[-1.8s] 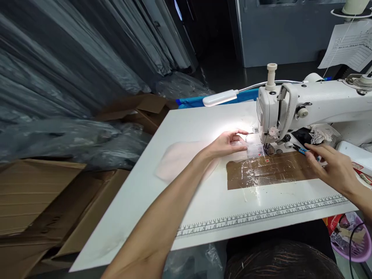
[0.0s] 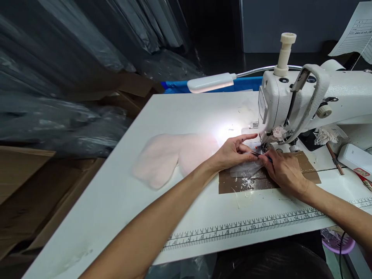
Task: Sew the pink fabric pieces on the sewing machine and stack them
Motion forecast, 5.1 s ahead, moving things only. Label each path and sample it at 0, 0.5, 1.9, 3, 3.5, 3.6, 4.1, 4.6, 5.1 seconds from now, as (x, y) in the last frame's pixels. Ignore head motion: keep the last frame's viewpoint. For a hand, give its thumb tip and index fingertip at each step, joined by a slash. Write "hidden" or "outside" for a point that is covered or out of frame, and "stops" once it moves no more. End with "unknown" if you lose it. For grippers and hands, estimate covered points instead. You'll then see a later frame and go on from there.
blue thread snips: (267, 157) (267, 158) (291, 158) (271, 152) (302, 162) (310, 167) (316, 166) (323, 164) (323, 164)
sheer pink fabric piece: (247, 164) (247, 164) (250, 158) (248, 157) (249, 140) (247, 141) (256, 147) (258, 144) (259, 144)
left hand: (257, 158)/(258, 135) (258, 159)/(258, 135) (261, 153)/(256, 150) (258, 150)/(257, 141) (241, 136)/(236, 134) (239, 131)/(232, 132) (254, 136)/(256, 138) (262, 150)/(263, 151) (262, 150)/(263, 152)
right hand: (258, 155)/(264, 158) (260, 154)/(264, 158) (280, 155)/(281, 162) (261, 150)/(266, 154) (293, 160)/(298, 166) (301, 164)/(307, 166) (272, 151)/(273, 148) (267, 152)/(269, 147) (267, 152)/(269, 147)

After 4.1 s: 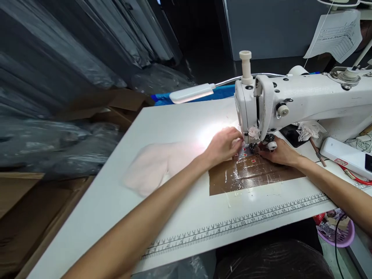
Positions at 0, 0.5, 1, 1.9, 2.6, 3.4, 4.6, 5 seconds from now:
sheer pink fabric piece: (242, 149) (243, 145) (244, 145) (244, 144) (231, 123) stops
left hand: (240, 138)/(243, 140) (249, 151)/(250, 152) (249, 151)/(251, 152) (249, 151)/(250, 154) (219, 136)/(223, 133) (216, 124)/(214, 125) (145, 155)/(150, 155) (141, 155)/(148, 155)
right hand: (258, 151)/(259, 148) (254, 153)/(256, 147) (254, 153)/(256, 147) (254, 153)/(256, 148) (278, 159)/(272, 154) (278, 159)/(273, 155) (278, 163)/(274, 156) (280, 163)/(275, 157)

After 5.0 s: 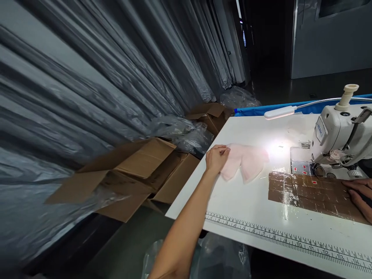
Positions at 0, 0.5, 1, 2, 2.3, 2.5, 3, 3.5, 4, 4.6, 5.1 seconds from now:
sheer pink fabric piece: (241, 161) (241, 161) (303, 191) (318, 190) (314, 192) (302, 187) (302, 181) stops
left hand: (228, 149)/(230, 150) (231, 148)/(234, 149) (340, 266)/(359, 243) (311, 210)/(319, 202) (307, 199)/(306, 177) (300, 191)/(291, 168) (298, 182)/(283, 160) (295, 179)/(284, 163) stops
right hand: (352, 193)/(342, 184) (364, 192)/(354, 186) (308, 200)/(303, 198) (329, 186)/(343, 190) (310, 188)/(310, 181) (307, 180)/(304, 179) (318, 185)/(308, 177) (321, 190)/(309, 180) (321, 189)/(309, 179) (325, 188)/(311, 183) (324, 195)/(310, 192)

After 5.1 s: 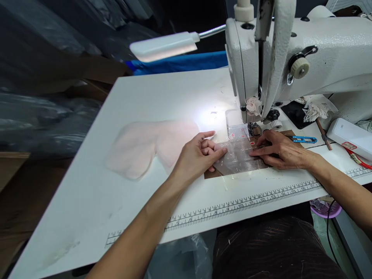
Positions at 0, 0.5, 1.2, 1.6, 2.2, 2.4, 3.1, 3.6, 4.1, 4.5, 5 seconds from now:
sheer pink fabric piece: (238, 152) (243, 151) (242, 149) (242, 149) (243, 149) (244, 149) (244, 151) (245, 147) (245, 145) (240, 140) (247, 141)
left hand: (228, 149)/(216, 133) (239, 146)/(241, 144) (245, 141)/(248, 132) (245, 143)/(248, 133) (246, 144)/(249, 133) (246, 143)/(249, 133) (247, 148)/(248, 145) (248, 147)/(248, 139) (247, 140)/(246, 131) (223, 119)/(226, 112) (249, 150)/(252, 149)
right hand: (260, 156)/(248, 157) (260, 156)/(248, 157) (260, 150)/(248, 147) (260, 150)/(248, 148) (260, 150)/(249, 147) (260, 149)/(250, 147) (261, 149)/(249, 147) (260, 149)/(248, 145) (259, 149)/(247, 143) (262, 145)/(249, 139) (264, 137)/(256, 141)

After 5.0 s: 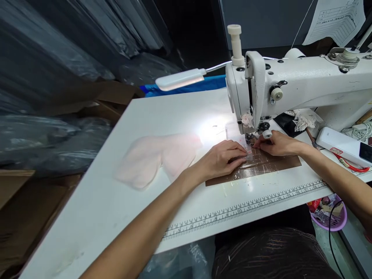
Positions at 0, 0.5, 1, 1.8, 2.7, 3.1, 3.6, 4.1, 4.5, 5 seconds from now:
sheer pink fabric piece: (244, 150) (244, 148) (243, 148) (242, 149) (242, 146) (242, 145) (242, 145) (239, 140) (237, 139) (236, 134)
left hand: (246, 158)/(249, 157) (246, 158)/(247, 158) (246, 157)/(245, 160) (247, 157)/(248, 156) (246, 155)/(247, 160) (247, 157)/(247, 160) (248, 160)/(249, 161) (244, 164)/(247, 160) (244, 162)/(247, 154) (243, 160)/(247, 148)
right hand: (259, 146)/(253, 150) (258, 149)/(248, 148) (257, 151)/(246, 149) (251, 159)/(249, 155) (258, 146)/(250, 147) (256, 152)/(245, 151) stops

